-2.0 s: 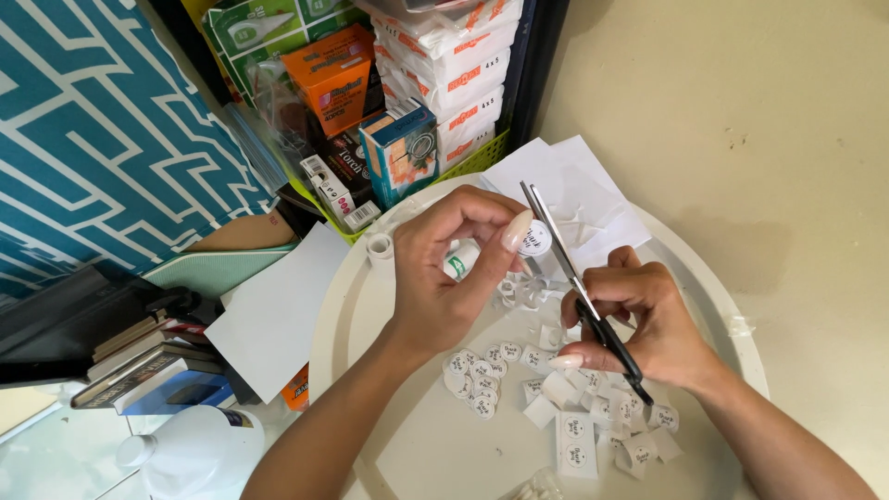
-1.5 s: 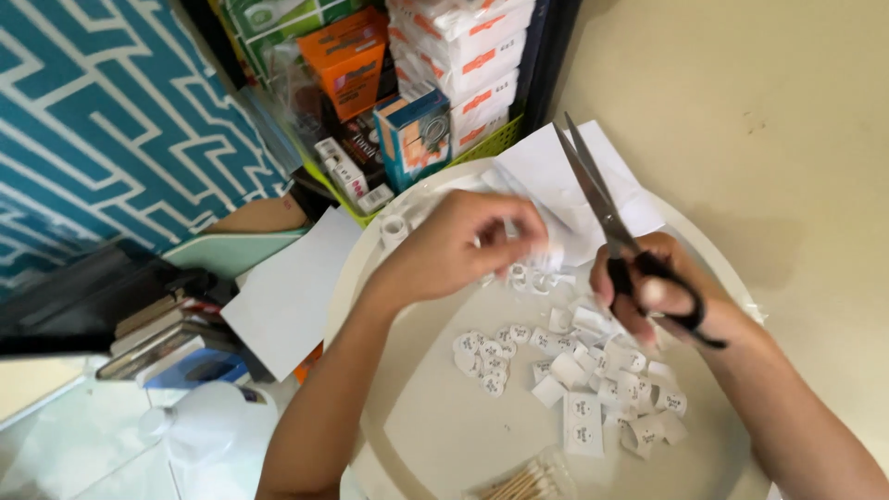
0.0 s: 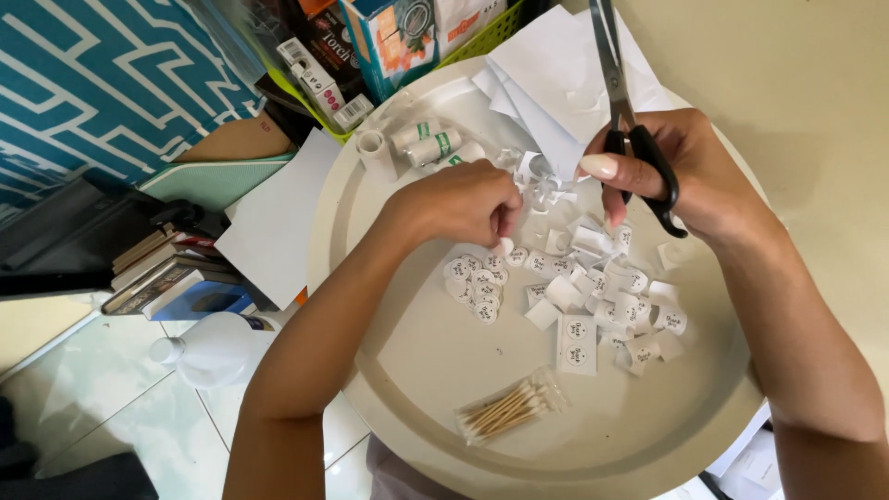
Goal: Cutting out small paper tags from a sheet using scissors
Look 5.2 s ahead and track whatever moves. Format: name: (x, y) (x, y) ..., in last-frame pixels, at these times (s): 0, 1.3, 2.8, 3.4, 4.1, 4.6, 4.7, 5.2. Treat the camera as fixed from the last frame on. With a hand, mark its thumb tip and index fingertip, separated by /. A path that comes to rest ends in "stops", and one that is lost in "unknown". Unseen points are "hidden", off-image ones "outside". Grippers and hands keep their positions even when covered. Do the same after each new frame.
black-handled scissors: (622, 118) (636, 113) (698, 77) (734, 81) (592, 167) stops
small printed paper tag: hidden hidden (581, 135) (613, 137) (550, 69) (560, 88) stops
left hand: (482, 236)/(495, 243) (497, 249)/(512, 256) (568, 148)/(563, 105) (598, 165)/(587, 126) (537, 95)/(529, 94) (554, 108)/(535, 116) (555, 114)/(537, 122) (551, 117)/(537, 121)
right hand: (585, 162)/(584, 176) (587, 152)/(593, 163) (626, 103)/(628, 112) (622, 126)/(655, 99) (549, 233)/(546, 192) (549, 232)/(551, 190) (552, 237)/(555, 199) (546, 233)/(553, 187)

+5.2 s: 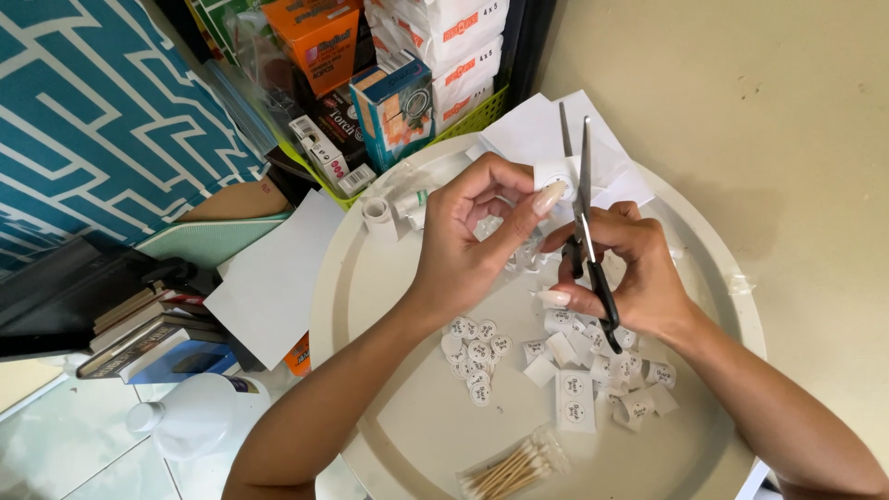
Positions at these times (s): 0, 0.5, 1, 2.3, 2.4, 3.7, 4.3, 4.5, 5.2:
left hand: (547, 201)/(535, 202) (549, 201)/(534, 203) (551, 204)/(535, 206) (540, 195)/(524, 194) (538, 196)/(522, 192) (543, 195)/(524, 209) (551, 202)/(532, 212) (549, 201)/(528, 212) (536, 195)/(517, 205)
right hand: (544, 296)/(548, 254) (545, 298)/(547, 257) (553, 306)/(550, 261) (553, 301)/(560, 269) (553, 301)/(561, 270) (558, 308)/(553, 283) (565, 306)/(563, 281) stops

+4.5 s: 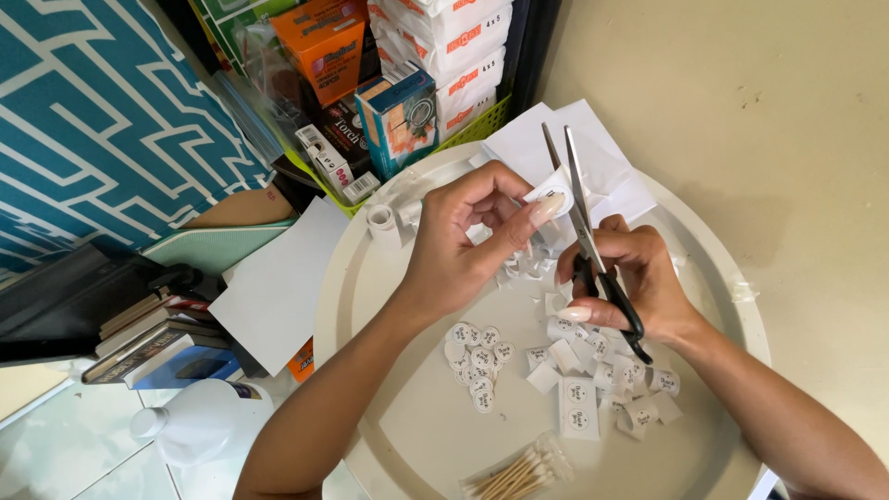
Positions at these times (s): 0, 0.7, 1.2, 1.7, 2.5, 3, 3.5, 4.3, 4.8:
left hand: (550, 209)/(529, 220) (537, 204)/(518, 213) (531, 197)/(514, 205) (546, 211)/(524, 228) (546, 209)/(526, 225) (534, 205)/(524, 213) (545, 210)/(524, 215) (546, 211)/(532, 232) (540, 206)/(521, 222)

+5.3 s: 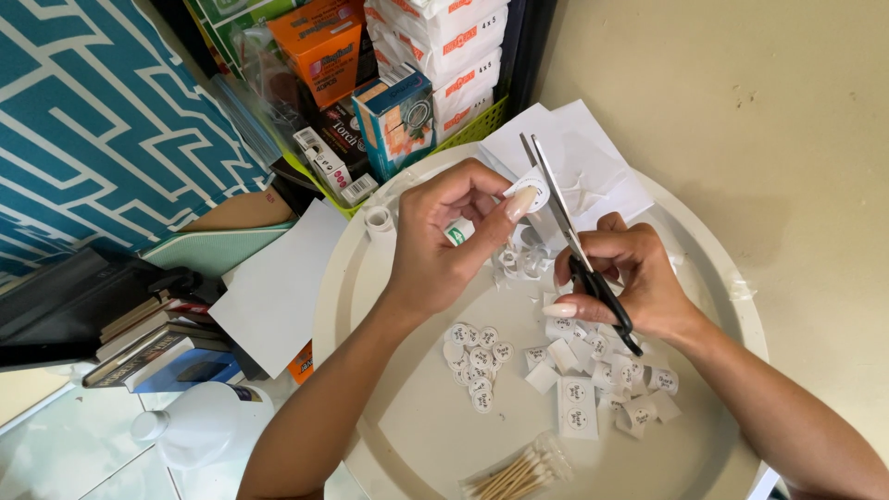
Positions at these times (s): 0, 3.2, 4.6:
black-handled scissors: (578, 254) (629, 226) (620, 240)
small printed paper tag: (528, 192) (605, 126) (611, 175)
left hand: (525, 202)/(511, 214) (452, 288)/(436, 250) (609, 182)/(582, 203)
right hand: (555, 311)/(567, 291) (579, 270)/(588, 257) (578, 293)/(578, 269)

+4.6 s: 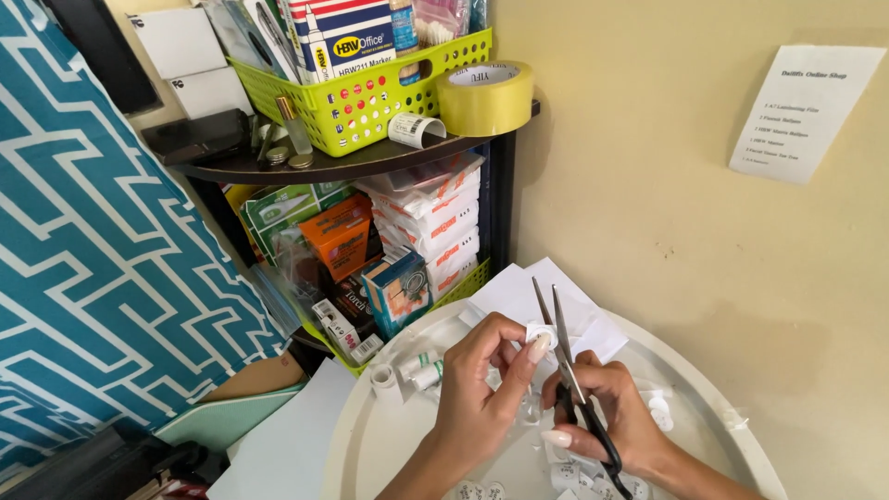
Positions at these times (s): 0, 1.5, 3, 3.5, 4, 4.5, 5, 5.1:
small printed paper tag: (542, 337) (537, 341) (525, 340) (515, 333) (535, 344) stops
left hand: (540, 344)/(527, 359) (533, 350)/(525, 364) (516, 340)/(511, 356) (508, 336)/(509, 337) (529, 348)/(522, 340) stops
right hand: (544, 436)/(548, 413) (549, 442)/(551, 417) (550, 442)/(552, 421) (552, 443)/(555, 425) (556, 457)/(544, 421) (555, 456)/(546, 420) stops

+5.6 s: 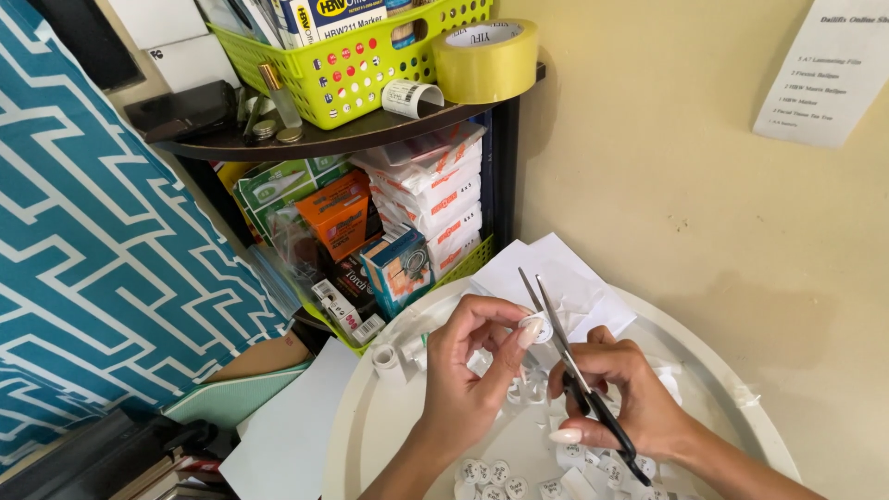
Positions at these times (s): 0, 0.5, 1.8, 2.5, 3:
small printed paper tag: (535, 328) (532, 328) (521, 321) stops
left hand: (529, 333)/(521, 326) (525, 332)/(518, 323) (507, 325)/(492, 297) (510, 322)/(506, 337) (506, 321)/(501, 335)

